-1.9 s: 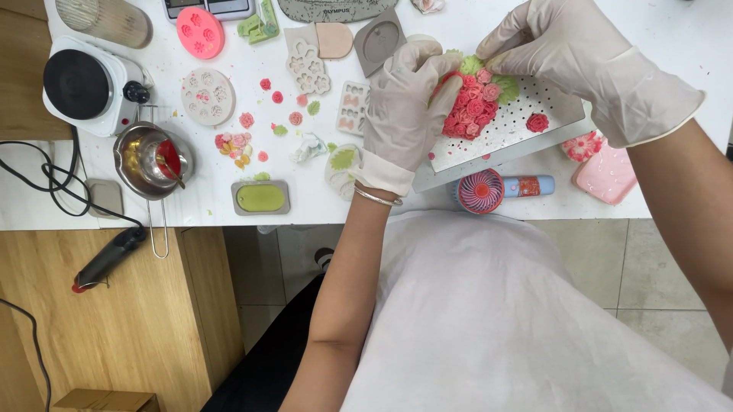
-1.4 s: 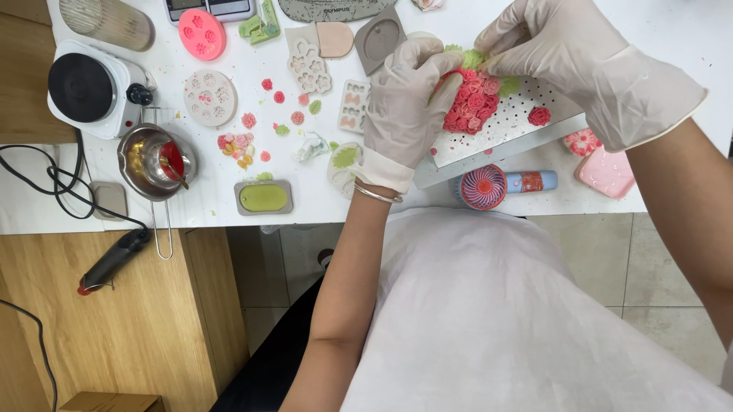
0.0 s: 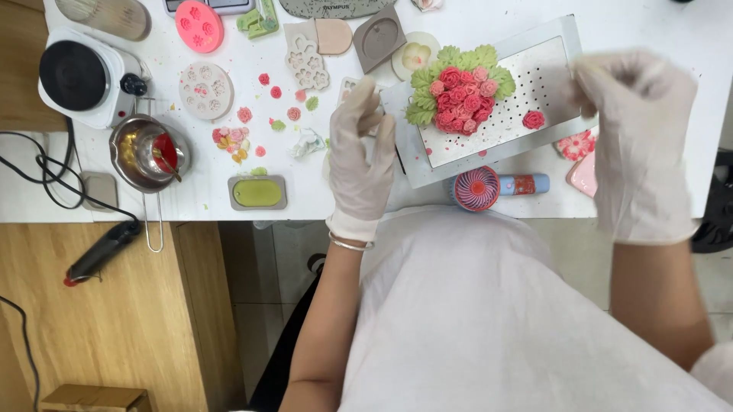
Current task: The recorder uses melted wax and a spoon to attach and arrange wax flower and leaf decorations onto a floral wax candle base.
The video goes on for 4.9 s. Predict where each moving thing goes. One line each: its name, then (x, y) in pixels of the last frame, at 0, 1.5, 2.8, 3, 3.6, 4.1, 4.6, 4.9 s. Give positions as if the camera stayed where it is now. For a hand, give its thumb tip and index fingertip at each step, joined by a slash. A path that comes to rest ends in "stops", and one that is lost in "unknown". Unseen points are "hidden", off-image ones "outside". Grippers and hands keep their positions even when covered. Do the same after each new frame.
flat-backed red wax flower: hidden hidden hidden hidden (448, 119) (449, 128) (445, 142) (445, 142)
left hand: (391, 121)/(365, 83) (439, 97)/(447, 50) (457, 66)/(471, 45) (450, 83)/(450, 62) (454, 135)/(449, 117) (452, 141)/(443, 120) (444, 81)/(436, 49) (456, 86)/(451, 67)
right hand: (582, 66)/(583, 73) (525, 99)/(524, 64) (492, 71)/(496, 60) (480, 62)/(476, 45) (533, 39)/(525, 34) (501, 78)/(510, 46) (502, 94)/(499, 75) (511, 93)/(514, 76)

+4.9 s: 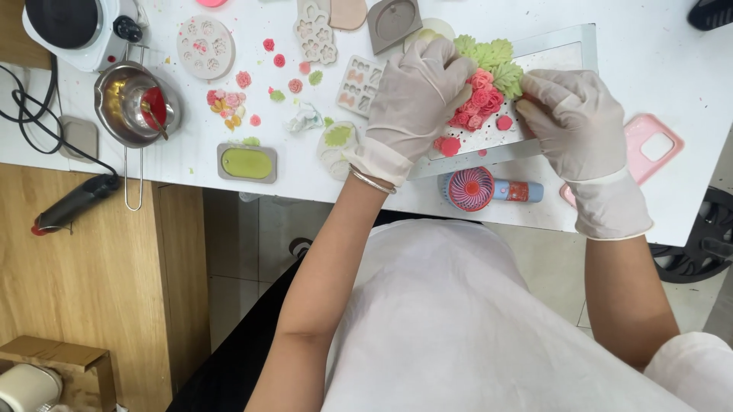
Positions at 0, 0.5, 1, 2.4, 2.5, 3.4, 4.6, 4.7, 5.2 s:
steel melting pot: (134, 104) (134, 104) (134, 104) (179, 113) (178, 111) (178, 94) (189, 101) stops
long gold spoon: (155, 121) (155, 121) (155, 121) (163, 109) (171, 105) (209, 67) (231, 33) (234, 33) (213, 89)
left hand: (467, 90)/(465, 69) (487, 127)/(493, 123) (455, 168)/(455, 150) (187, 173)/(191, 183) (186, 174)/(189, 182) (183, 158)/(189, 166) (192, 163)/(197, 170) stops
right hand: (521, 105)/(527, 89) (583, 119)/(584, 104) (585, 142)/(575, 129) (183, 120)/(182, 109) (194, 107)/(197, 106) (242, 54)/(239, 65) (259, 29)/(263, 36) (265, 27)/(268, 37) (241, 85)/(240, 86)

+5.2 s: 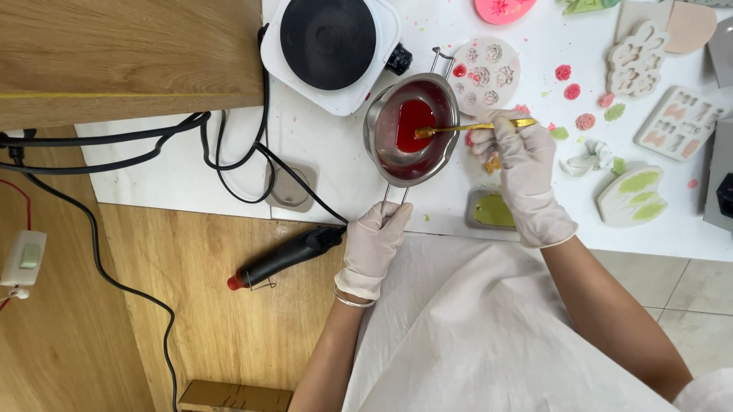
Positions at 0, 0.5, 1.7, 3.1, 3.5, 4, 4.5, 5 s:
long gold spoon: (475, 127) (480, 134) (572, 73) (471, 137) (499, 121) (510, 105) (526, 110) (453, 165)
right hand: (505, 120)/(490, 117) (513, 116)/(491, 125) (617, 61)/(593, 68) (490, 135)/(477, 132) (535, 109)/(511, 112) (532, 101)/(516, 99) (540, 116)/(533, 106) (458, 171)/(453, 158)

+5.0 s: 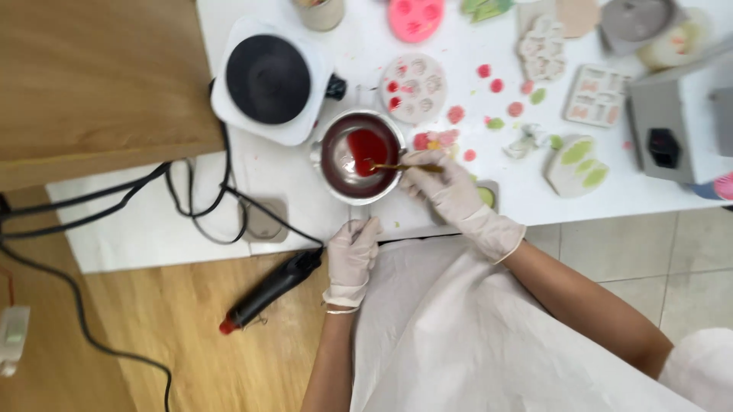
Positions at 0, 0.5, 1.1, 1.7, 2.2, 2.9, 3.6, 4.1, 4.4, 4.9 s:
steel melting pot: (360, 157) (354, 154) (339, 158) stops
long gold spoon: (404, 167) (375, 155) (375, 155) (375, 155) (375, 155) (375, 155) (346, 158) (369, 154) (393, 146) (660, 163)
small red wax rose: hidden hidden hidden hidden outside (674, 206) (341, 272) (331, 254) (330, 250) (477, 214)
left hand: (376, 222)/(378, 230) (356, 219)/(356, 220) (588, 241)/(567, 197) outside outside (682, 214)/(664, 186) (351, 278)/(335, 263) (340, 262)/(322, 244) (339, 256)/(323, 240) (492, 228)/(474, 200)
right hand: (414, 172)/(408, 162) (535, 197)/(543, 170) outside outside outside outside (371, 142)/(370, 130) (387, 132)/(380, 137) (424, 120)/(410, 128) outside/(703, 151)

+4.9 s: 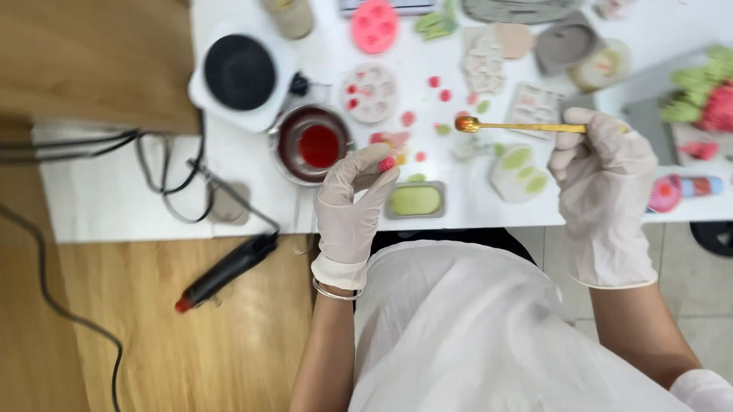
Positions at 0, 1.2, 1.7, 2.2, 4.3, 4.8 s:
long gold spoon: (541, 127) hidden hidden outside hidden hidden
left hand: (397, 176)/(385, 153) (732, 121)/(732, 91) outside/(727, 82) (732, 108)/(718, 79) (728, 107)/(711, 82) (726, 108)/(710, 83)

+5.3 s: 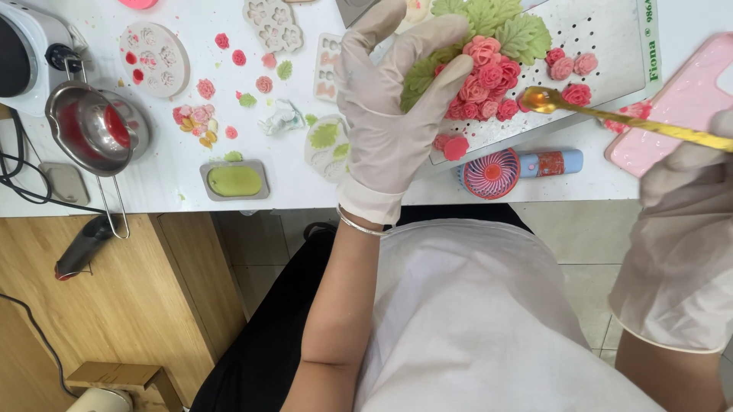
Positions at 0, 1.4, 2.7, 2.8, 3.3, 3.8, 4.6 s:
long gold spoon: (630, 121) (660, 116) outside outside outside outside (722, 47)
flat-backed red wax flower: (455, 148) (455, 148) (455, 148) (455, 148) (469, 139) hidden hidden
left hand: (467, 69)/(450, 36) (499, 87)/(475, 7) (454, 35)/outside (493, 77)/(450, 9) (513, 151)/(496, 111) (535, 125)/(550, 74) (527, 112)/(539, 76)
right hand: outside/(708, 161) outside/(704, 192) unknown

